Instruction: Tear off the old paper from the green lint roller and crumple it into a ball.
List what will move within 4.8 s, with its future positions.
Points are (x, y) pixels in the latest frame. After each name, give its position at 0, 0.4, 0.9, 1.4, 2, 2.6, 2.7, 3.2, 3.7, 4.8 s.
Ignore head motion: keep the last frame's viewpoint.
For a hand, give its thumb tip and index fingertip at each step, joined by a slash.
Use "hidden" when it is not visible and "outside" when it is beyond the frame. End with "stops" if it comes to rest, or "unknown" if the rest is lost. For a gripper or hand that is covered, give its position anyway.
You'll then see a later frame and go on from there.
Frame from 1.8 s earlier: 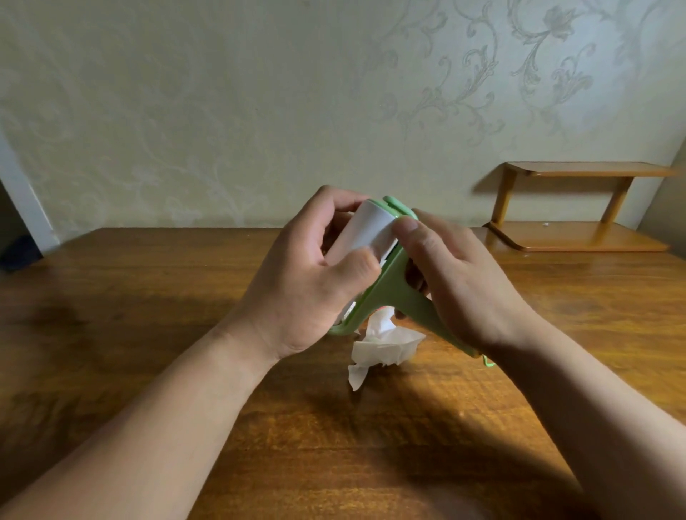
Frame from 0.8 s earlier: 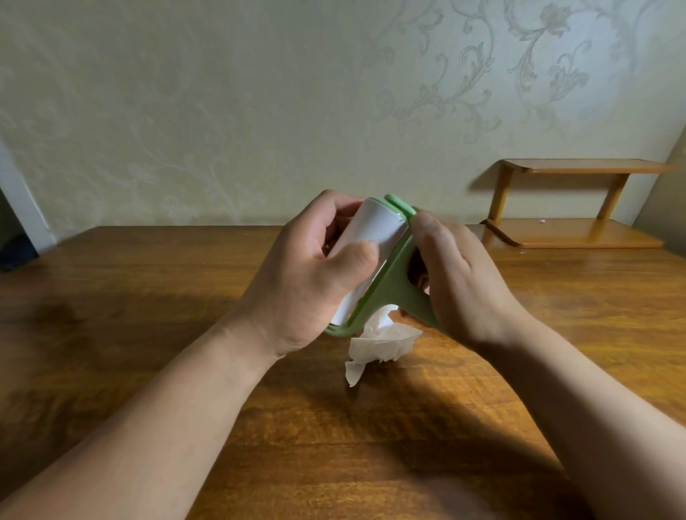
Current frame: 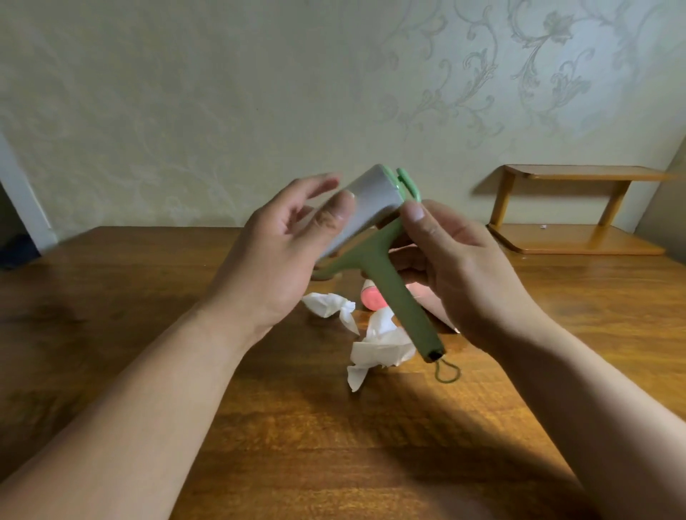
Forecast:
green lint roller: (367, 236) (354, 273) (381, 207) (377, 183) (387, 175) (388, 175) (392, 174) (382, 178) (399, 197) (394, 223)
left hand: (348, 188)/(347, 174) (371, 236)/(345, 201) (366, 238)/(345, 192) (357, 226)/(353, 208) (379, 240)/(369, 233) (372, 242)/(369, 247) (358, 232)/(355, 243) (379, 220)/(379, 247) (353, 207)/(355, 231) (382, 227)/(347, 232)
right hand: (406, 212)/(380, 235) (400, 209)/(363, 255) (430, 192)/(391, 211) (421, 200)/(367, 197) (424, 199)/(391, 203) (422, 199)/(393, 205) (425, 198)/(394, 206) (428, 192)/(379, 204) (412, 191)/(411, 201) (388, 229)/(407, 212)

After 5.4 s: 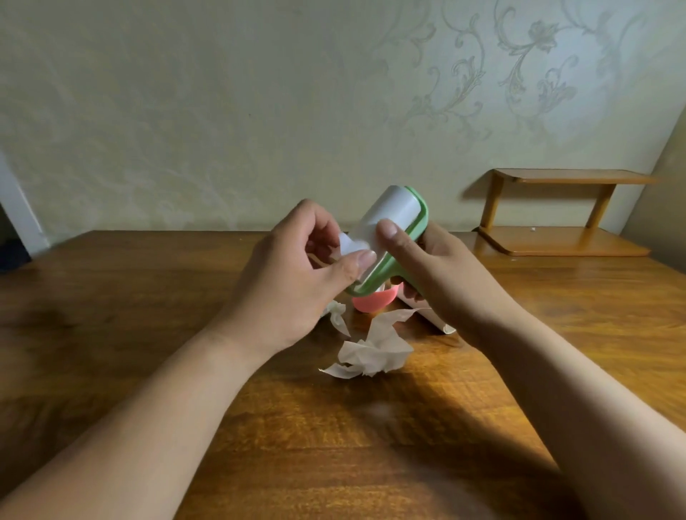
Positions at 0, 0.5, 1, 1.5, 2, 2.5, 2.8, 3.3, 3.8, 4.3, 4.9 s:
green lint roller: (388, 236) (384, 242) (374, 265) (365, 279) (356, 283) (371, 282) (415, 251) (435, 218) (321, 261) (327, 266) (327, 266)
white lint roller sheet: (349, 244) (323, 232) (332, 282) (318, 254) (301, 246) (312, 247) (314, 263) (294, 234) (259, 240) (288, 253) (311, 280)
small crumpled white paper: (337, 313) (337, 313) (337, 313) (337, 313) (337, 313) (337, 313) (337, 313) (337, 313) (337, 313) (337, 313) (336, 297)
left hand: (367, 253)/(338, 247) (297, 214)/(284, 225) (348, 249)/(349, 260) (370, 256)/(336, 265) (301, 242)/(285, 231) (341, 245)/(318, 218) (345, 265)/(329, 276) (312, 232)/(310, 248) (254, 211)/(263, 229) (306, 229)/(301, 251) (338, 287)/(311, 282)
right hand: (384, 219)/(384, 245) (387, 219)/(394, 250) (391, 242)/(391, 258) (380, 246)/(379, 265) (373, 266)/(364, 262) (398, 226)/(390, 270) (436, 210)/(434, 252) (441, 242)/(437, 234) (357, 251)/(338, 240) (374, 242)/(360, 241) (375, 272)/(370, 280)

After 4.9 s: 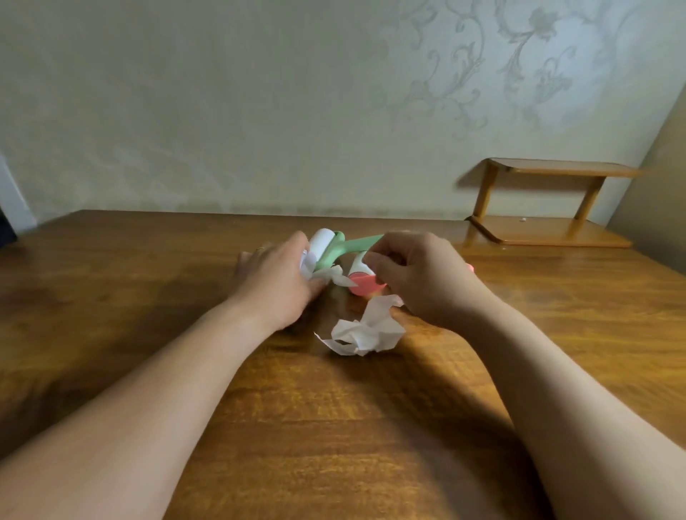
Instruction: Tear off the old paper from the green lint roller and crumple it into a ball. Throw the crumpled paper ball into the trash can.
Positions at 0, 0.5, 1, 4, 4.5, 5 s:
white lint roller sheet: (307, 263) (302, 252) (360, 257) hidden outside hidden
left hand: (333, 270)/(307, 265) (314, 268)/(306, 264) (360, 209)/(379, 236) unknown
right hand: (370, 256)/(365, 263) (351, 357)/(338, 328) (372, 210)/(357, 221) unknown

